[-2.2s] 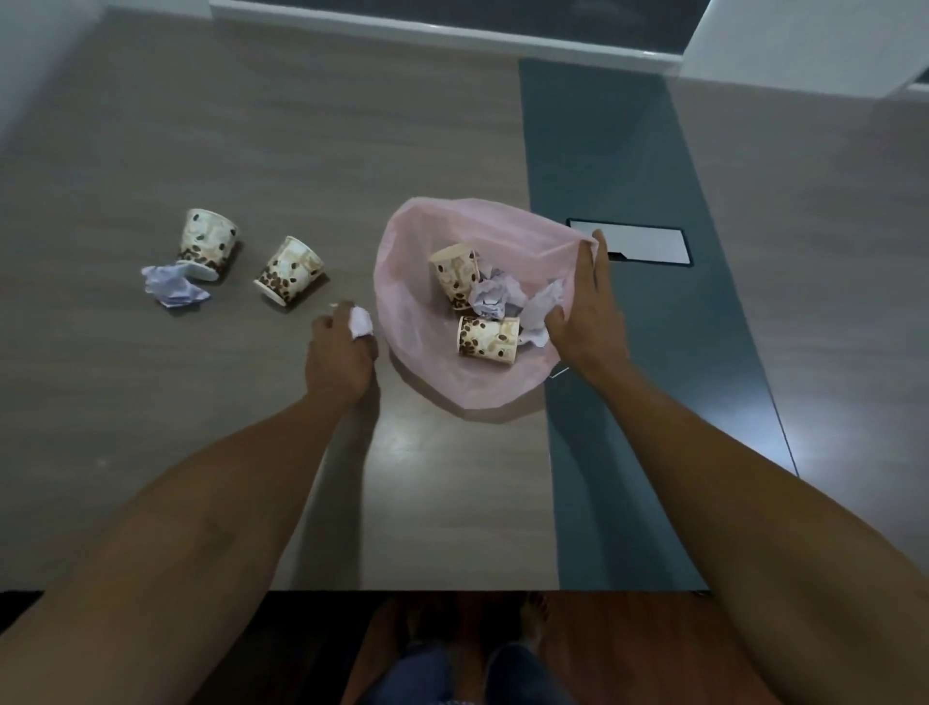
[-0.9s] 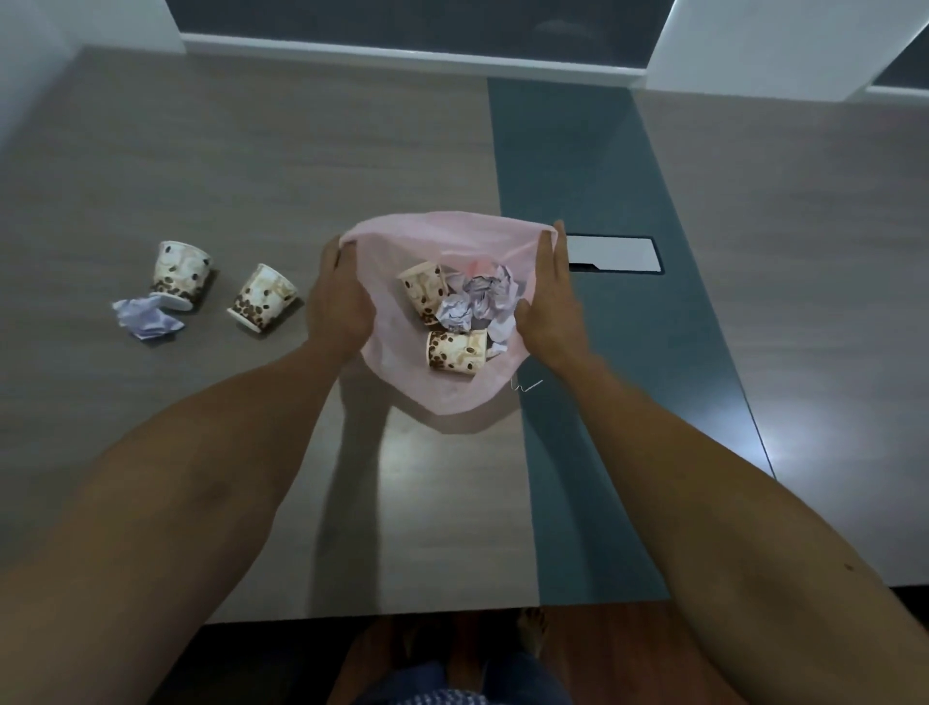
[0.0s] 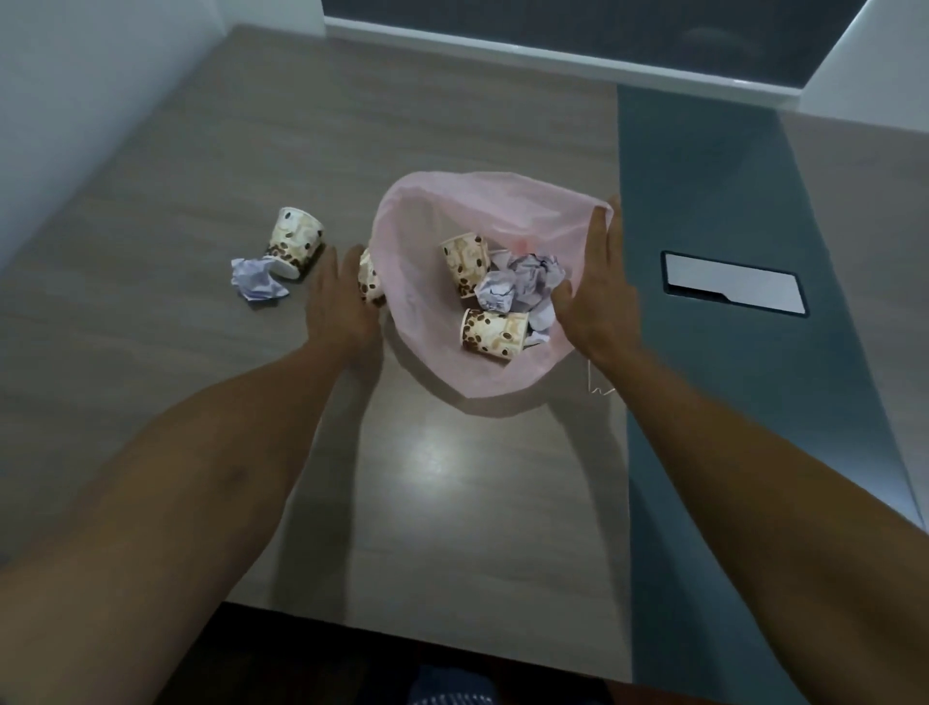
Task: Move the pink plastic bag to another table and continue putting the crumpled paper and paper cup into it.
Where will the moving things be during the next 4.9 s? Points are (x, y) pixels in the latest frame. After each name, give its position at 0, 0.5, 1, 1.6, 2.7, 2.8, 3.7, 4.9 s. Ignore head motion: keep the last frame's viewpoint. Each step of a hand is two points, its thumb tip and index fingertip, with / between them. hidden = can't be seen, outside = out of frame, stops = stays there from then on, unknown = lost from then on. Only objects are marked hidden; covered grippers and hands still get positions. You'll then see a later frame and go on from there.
pink plastic bag: (486, 283) (485, 290) (493, 276) (486, 278) (433, 256) (432, 260) (437, 255) (451, 261)
patterned paper cup: (369, 276) (341, 260) (488, 284) (494, 234) (447, 228) stops
patterned paper cup: (293, 241) (293, 241) (293, 241) (293, 241) (293, 241) (293, 241) (299, 230) (393, 247)
crumpled white paper: (257, 279) (257, 279) (257, 279) (257, 279) (267, 281) (265, 280) (415, 393) (415, 393)
left hand: (375, 305)/(355, 257) (359, 287)/(312, 271) (479, 299)/(451, 264) (480, 238)/(460, 238) (281, 297)/(257, 247) (272, 303)/(254, 267) (302, 255)/(282, 225) (383, 241)/(369, 235)
right hand: (559, 284)/(601, 210) (563, 304)/(604, 218) (571, 293)/(617, 192) (562, 285)/(602, 195) (475, 259)/(503, 183) (478, 266)/(503, 191) (487, 260)/(511, 177) (501, 260)/(528, 178)

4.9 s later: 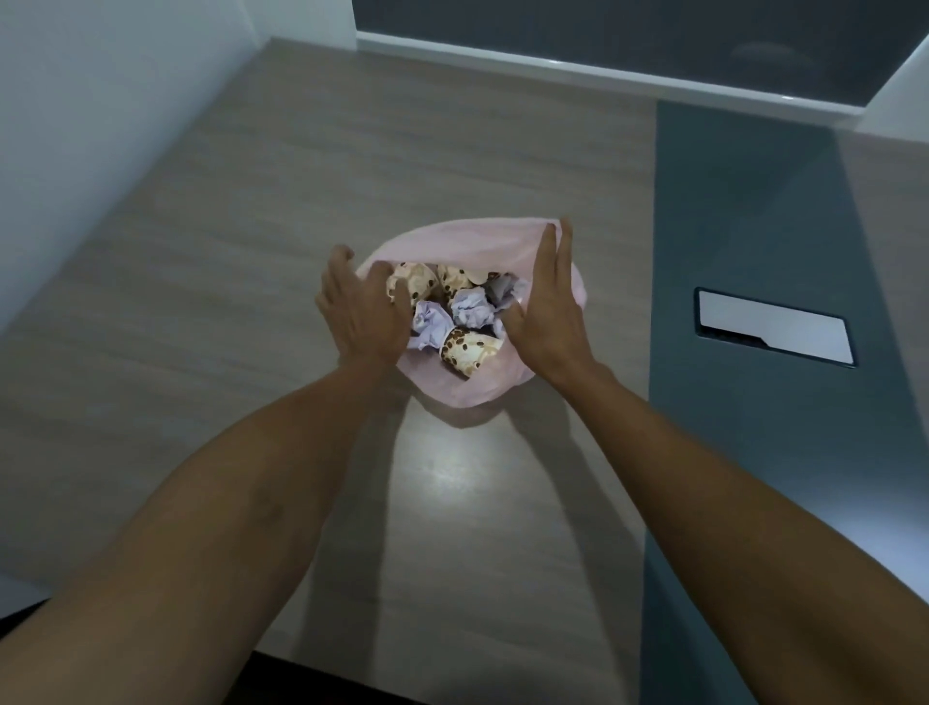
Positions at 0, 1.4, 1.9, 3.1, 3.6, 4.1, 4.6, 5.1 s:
pink plastic bag: (467, 305) (475, 381) (475, 416) stops
patterned paper cup: (411, 282) (382, 422) stops
black mesh office chair: hidden outside outside outside outside outside outside (34, 701)
left hand: (399, 283)/(385, 274) (317, 424)/(328, 328) (381, 494)/(329, 392) outside outside outside outside outside
right hand: (519, 309)/(550, 227) (636, 457)/(629, 337) (596, 491)/(630, 380) outside outside outside outside outside

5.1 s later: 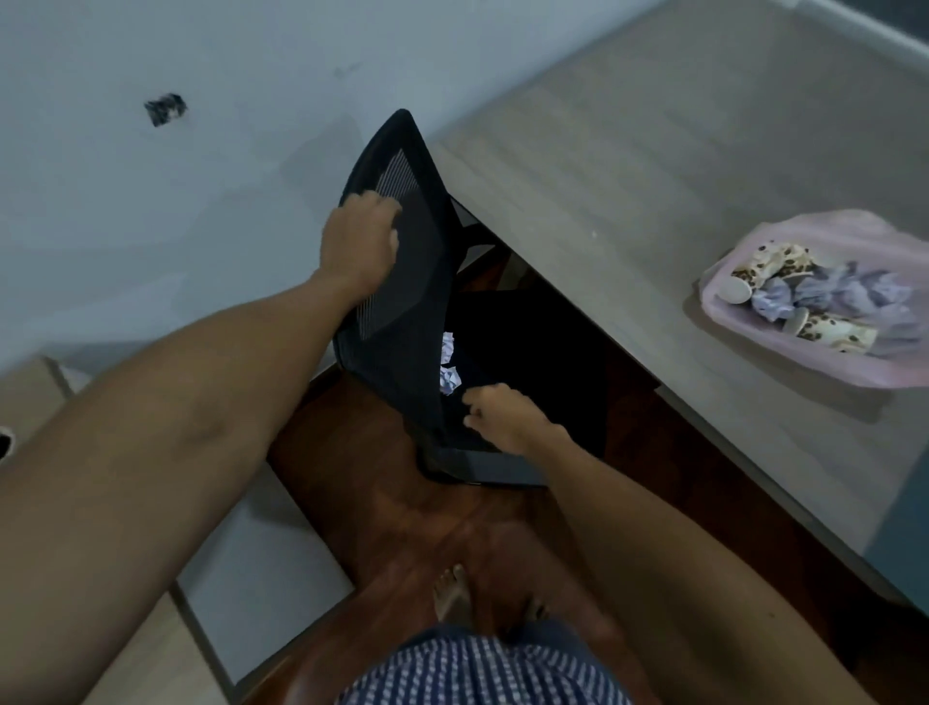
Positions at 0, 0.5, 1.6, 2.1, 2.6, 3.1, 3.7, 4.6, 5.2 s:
crumpled white paper: (450, 379) (450, 379) (448, 374) (472, 364) (567, 289) (806, 286) (826, 301) (792, 338) (792, 338)
crumpled white paper: (447, 347) (447, 347) (449, 350) (502, 321) (681, 302) outside outside hidden hidden
left hand: (387, 230)/(389, 214) (458, 322)/(450, 302) (458, 375)/(440, 365) (485, 375)/(455, 350) (574, 317)/(562, 279) (827, 314)/(800, 269) (828, 283)/(829, 269) (663, 228)/(667, 221) (383, 213)/(381, 191)
right hand: (469, 419)/(474, 417) (558, 373)/(554, 367) (458, 356)/(448, 353) (508, 331)/(498, 319) (665, 321)/(660, 308) (898, 328)/(911, 314) (912, 320)/(923, 306) (778, 304)/(774, 295) (458, 401)/(475, 327)

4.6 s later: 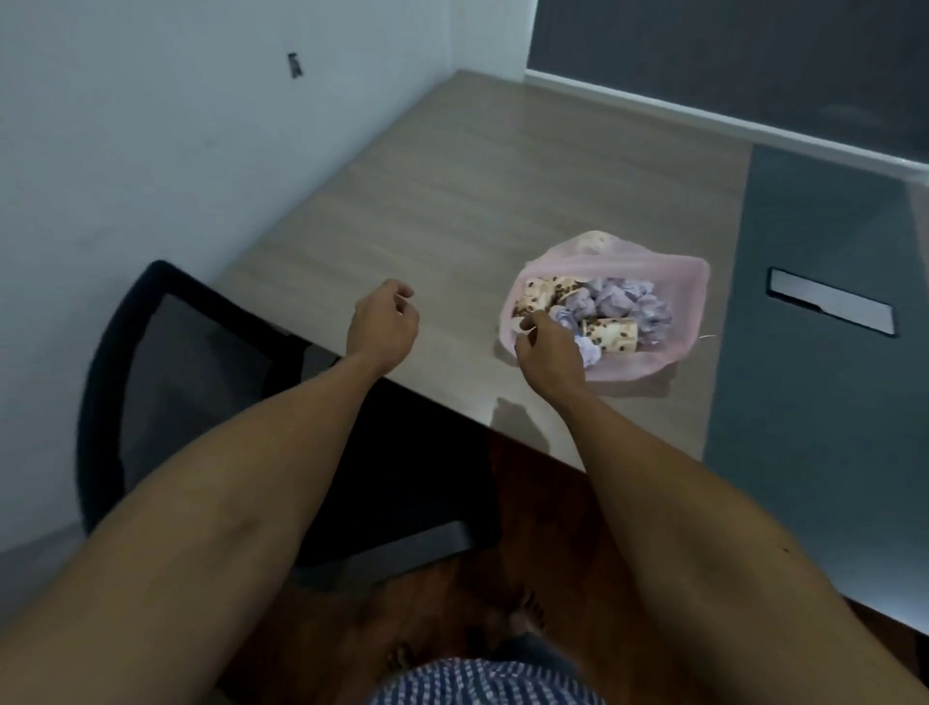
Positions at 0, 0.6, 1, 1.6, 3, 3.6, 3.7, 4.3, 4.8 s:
pink plastic bag: (607, 308) (607, 308) (607, 308) (607, 308) (607, 308) (607, 308) (593, 312) (575, 278) (424, 219)
black mesh office chair: (276, 422) (273, 433) (264, 429) (297, 433) (432, 446) stops
left hand: (405, 306)/(410, 299) (128, 375)/(126, 353) (111, 371)/(116, 349) (158, 388)/(157, 366) (372, 383)/(357, 384) (510, 340)/(508, 326) (517, 335)/(518, 318) (523, 260)/(520, 226) (355, 224)/(324, 157)
right hand: (525, 338)/(523, 330) (259, 535)/(271, 448) (165, 573)/(183, 475) (272, 553)/(251, 481) (566, 441)/(561, 431) (657, 357)/(667, 333) (662, 345)/(676, 320) (674, 252)/(668, 220) (535, 162)/(519, 110)

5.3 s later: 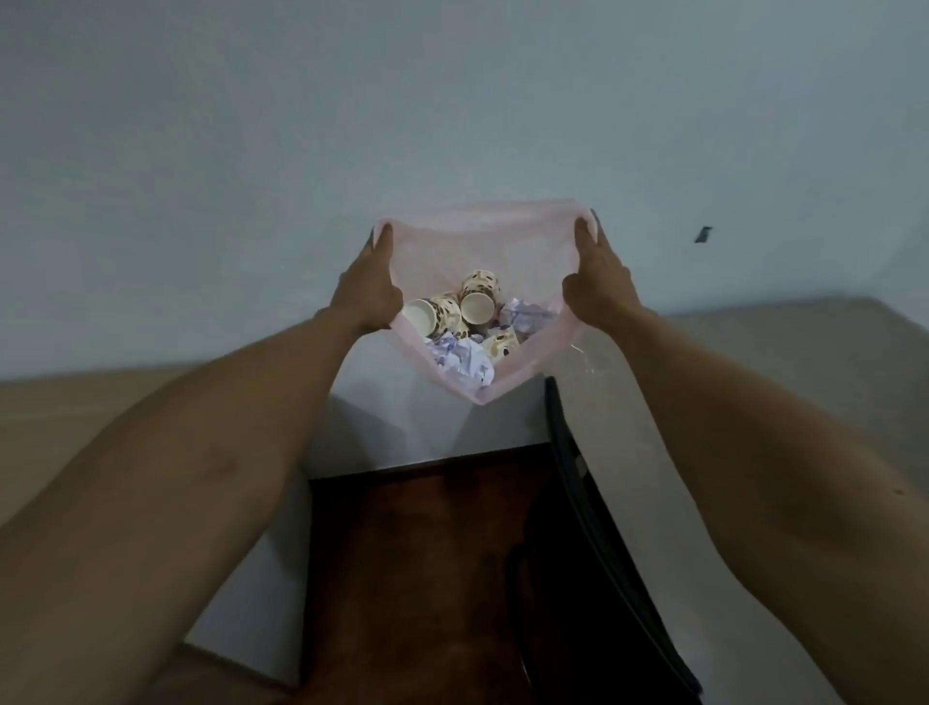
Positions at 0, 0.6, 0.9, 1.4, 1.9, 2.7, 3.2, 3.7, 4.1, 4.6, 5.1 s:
pink plastic bag: (482, 294) (75, 397) outside outside outside outside outside outside outside outside outside
crumpled white paper: hidden outside outside outside outside outside outside (49, 424) stops
left hand: (387, 293)/(381, 223) outside outside outside outside outside outside outside outside outside outside
right hand: (585, 284)/(585, 219) (187, 355)/(171, 297) (94, 375)/(69, 321) (78, 363)/(53, 303) (10, 425)/(13, 380) outside outside outside outside outside outside

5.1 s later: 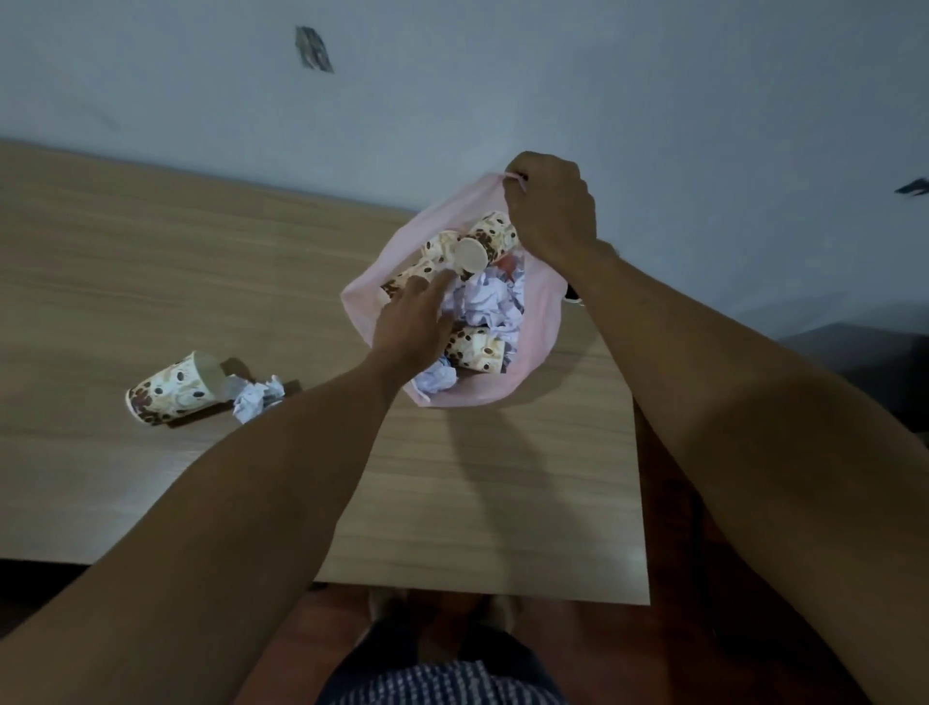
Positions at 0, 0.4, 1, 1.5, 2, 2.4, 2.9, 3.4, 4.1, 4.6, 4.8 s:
pink plastic bag: (462, 294) (444, 305) (442, 317) (462, 299) (456, 304) (435, 318) (432, 319) (443, 304) (455, 296) (456, 306) (461, 296)
crumpled white paper: (451, 297) (423, 304) (423, 304) hidden hidden hidden hidden hidden hidden hidden hidden
crumpled white paper: (257, 397) (257, 397) (323, 381) (491, 280) (478, 300) hidden hidden hidden hidden hidden hidden
patterned paper cup: (176, 390) (176, 390) (176, 390) (176, 390) (176, 390) (176, 390) (237, 365) (415, 266) (431, 251) (434, 261) (434, 261)
left hand: (454, 312)/(451, 276) (345, 361)/(328, 338) (332, 396)/(326, 350) (496, 306)/(481, 274) (443, 320)/(421, 301) (265, 381)/(241, 327) (260, 387)/(231, 332) (435, 267)/(393, 270) (409, 264)/(390, 275) (352, 239)/(347, 237) (349, 223)/(334, 216)
right hand: (516, 178)/(508, 190) (476, 194)/(473, 201) (485, 218)/(478, 223) (530, 191)/(517, 193) (500, 204)/(491, 203) (453, 232)/(456, 230) (452, 241)/(457, 239) (484, 188)/(479, 190) (479, 227)/(493, 198) (554, 312)/(565, 300) (550, 298)/(581, 286)

